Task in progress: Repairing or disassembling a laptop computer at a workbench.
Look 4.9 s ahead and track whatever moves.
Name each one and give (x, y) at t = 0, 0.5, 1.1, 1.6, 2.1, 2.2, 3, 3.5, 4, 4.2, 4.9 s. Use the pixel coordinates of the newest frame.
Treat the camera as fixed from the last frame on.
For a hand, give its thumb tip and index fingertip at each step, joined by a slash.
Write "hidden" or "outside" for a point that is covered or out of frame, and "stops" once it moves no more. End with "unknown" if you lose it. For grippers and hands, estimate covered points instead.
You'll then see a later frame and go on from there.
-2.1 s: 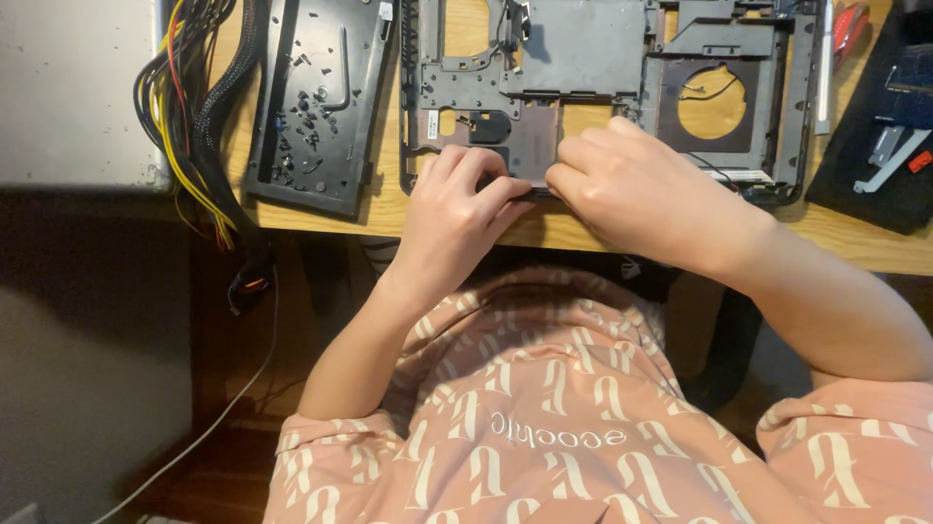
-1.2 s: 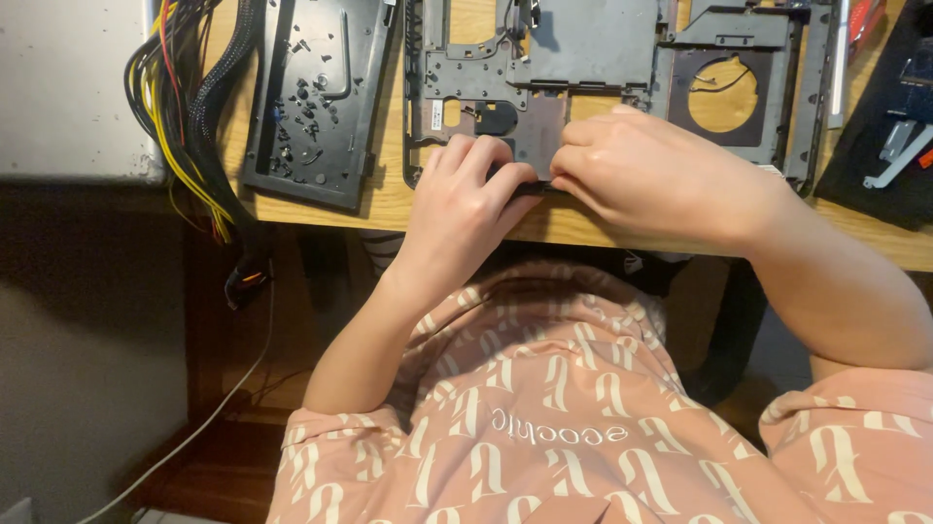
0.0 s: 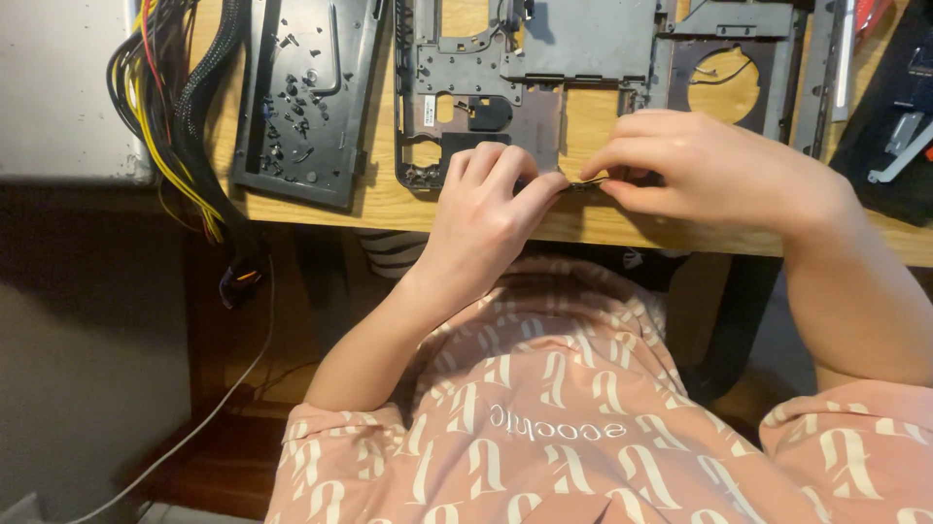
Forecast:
yellow and blue screwdriver: hidden hidden hidden hidden hidden hidden hidden outside (853, 33) (893, 23) (649, 189)
thin black speaker wire: (588, 182) (648, 162) (651, 157) (653, 161) (653, 155) (655, 153) (655, 161) (653, 158) (639, 161) (635, 166) (631, 148)
left hand: (545, 201)/(558, 179) (546, 203)/(565, 180) (551, 216)/(569, 174) (552, 219)/(572, 179) (552, 214)/(567, 175) (552, 214)/(567, 175) (543, 220)/(566, 178) (544, 213)/(563, 178) (548, 209)/(549, 179) (547, 213)/(549, 188) (536, 230)/(549, 190)
right hand: (616, 193)/(593, 173) (703, 132)/(701, 110) (890, 22)/(884, 19) unknown

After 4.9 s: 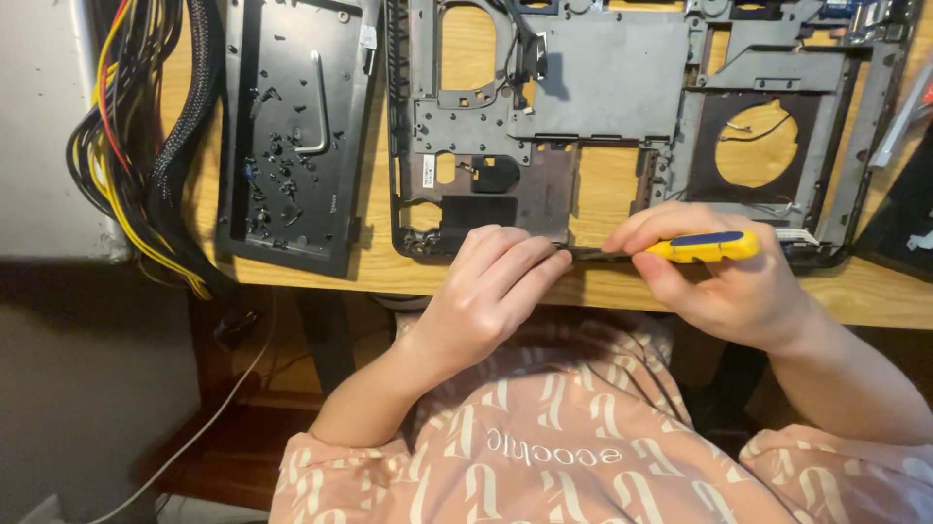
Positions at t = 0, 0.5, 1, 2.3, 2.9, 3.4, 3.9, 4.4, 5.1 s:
yellow and blue screwdriver: (674, 250) (674, 250) (671, 250) (676, 270) (664, 273) (695, 246) (689, 258) (673, 266) (679, 248)
thin black speaker wire: (656, 204) (671, 200) (669, 195) (670, 198) (674, 201) (627, 244) (622, 245) (657, 209) (656, 209)
left hand: (543, 291)/(559, 250) (538, 295)/(558, 251) (535, 291)/(557, 250) (539, 291)/(558, 249) (539, 291)/(558, 249) (553, 279)/(583, 242) (558, 273)/(590, 236) (559, 271)/(593, 235) (569, 275)/(604, 231)
right hand: (642, 254)/(637, 240) (635, 255)/(650, 233) (632, 249)/(648, 231) (638, 260)/(647, 244) (628, 261)/(640, 249) (662, 239)/(665, 228) (663, 252)/(654, 236) (654, 280)/(645, 250) (701, 272)/(643, 246)

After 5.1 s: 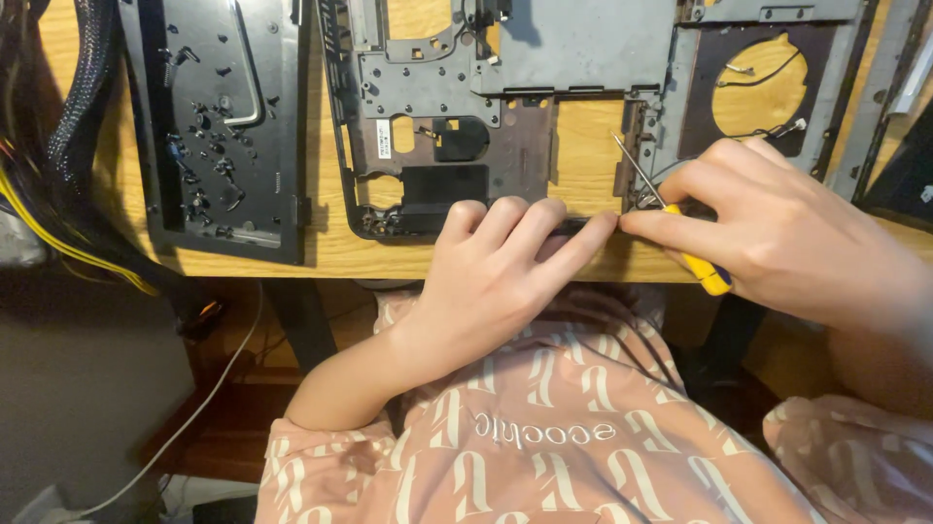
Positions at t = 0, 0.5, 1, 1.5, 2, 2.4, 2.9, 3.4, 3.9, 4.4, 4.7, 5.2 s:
yellow and blue screwdriver: (676, 223) (686, 212) (782, 210) (737, 228) (736, 235) (730, 246) (726, 238) (736, 239) (730, 227) (734, 242) (741, 233) (726, 264)
thin black speaker wire: (650, 182) (650, 178) (682, 163) (689, 171) (689, 169) (683, 160) (690, 157) stops
left hand: (554, 260)/(592, 211) (574, 264)/(606, 210) stops
right hand: (701, 248)/(637, 222) (709, 230)/(649, 209) (713, 243)/(707, 208) (694, 227)/(703, 213) (699, 235)/(700, 219) (688, 250)/(690, 230) (675, 229)/(688, 216) (693, 220)/(698, 215) (687, 224)/(691, 217) (680, 240)/(691, 231) (684, 227)/(687, 221) (680, 246)/(686, 229)

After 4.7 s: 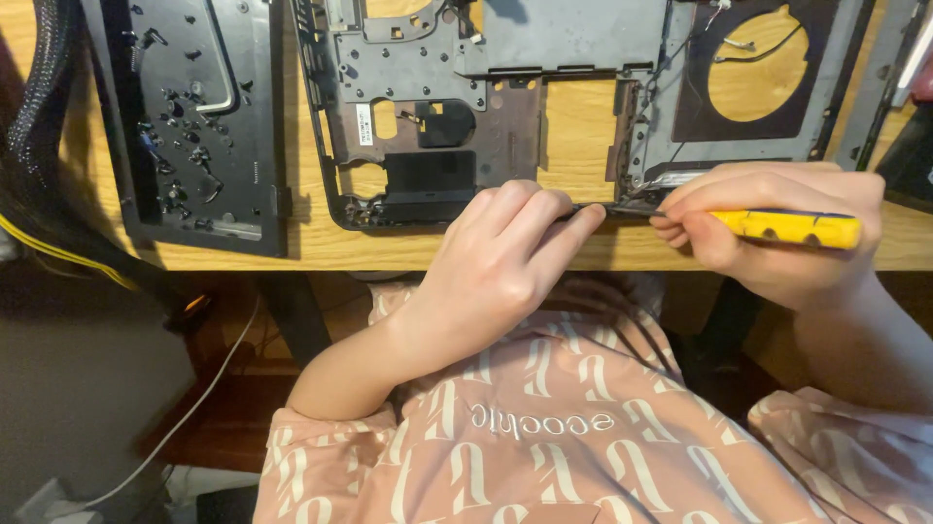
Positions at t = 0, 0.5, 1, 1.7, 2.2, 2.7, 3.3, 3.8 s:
yellow and blue screwdriver: (733, 223) (719, 254) (732, 250) (705, 259) (722, 269) (705, 269) (834, 141) (738, 116)
thin black speaker wire: (679, 140) (683, 141) (685, 135) (688, 134) (688, 135) (679, 140) (608, 112) (641, 125)
right hand: (676, 217)/(679, 211) (672, 237)/(678, 219) (672, 240)/(686, 221) (653, 240)/(669, 229) (674, 245)/(690, 230) (654, 247)/(668, 230) (814, 130)/(788, 135) (670, 125)/(698, 85)

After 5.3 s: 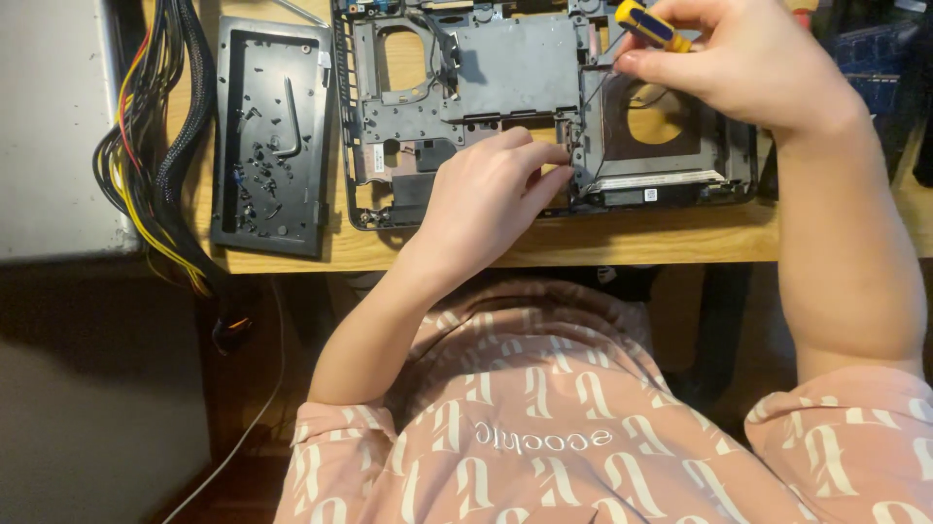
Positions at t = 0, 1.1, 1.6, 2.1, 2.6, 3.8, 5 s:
yellow and blue screwdriver: (671, 39) (635, 160) (639, 165) (763, 67) (667, 136) (669, 156) (658, 162)
left hand: (566, 173)/(559, 165) (581, 149)/(560, 142) (581, 149)/(562, 144) (578, 147)/(558, 128) stops
right hand: (627, 69)/(626, 57) (612, 189)/(607, 152) (635, 190)/(600, 167) (753, 53)/(703, 80) (636, 140)/(631, 152) (643, 149)/(638, 165) (622, 153)/(626, 166)

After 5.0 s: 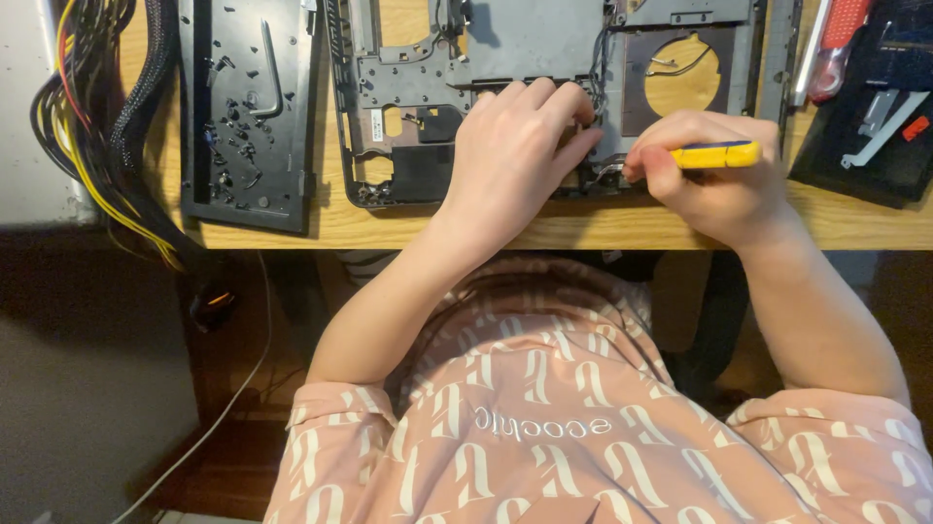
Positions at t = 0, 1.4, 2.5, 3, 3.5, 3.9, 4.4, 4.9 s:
yellow and blue screwdriver: (682, 157) (670, 157) (666, 18) outside outside stops
left hand: (596, 133)/(577, 120) (592, 143)/(596, 116) (585, 135)/(578, 117) (598, 137)/(580, 122) (592, 132)/(578, 127) (591, 130)/(578, 120) (588, 131)/(580, 119) (600, 132)/(587, 126)
right hand: (644, 145)/(646, 159) (634, 144)/(640, 156) (648, 31)/outside (635, 21)/(627, 6) outside/(613, 5) (650, 6)/(637, 29) (663, 9)/(636, 11) (635, 17)/(642, 21)

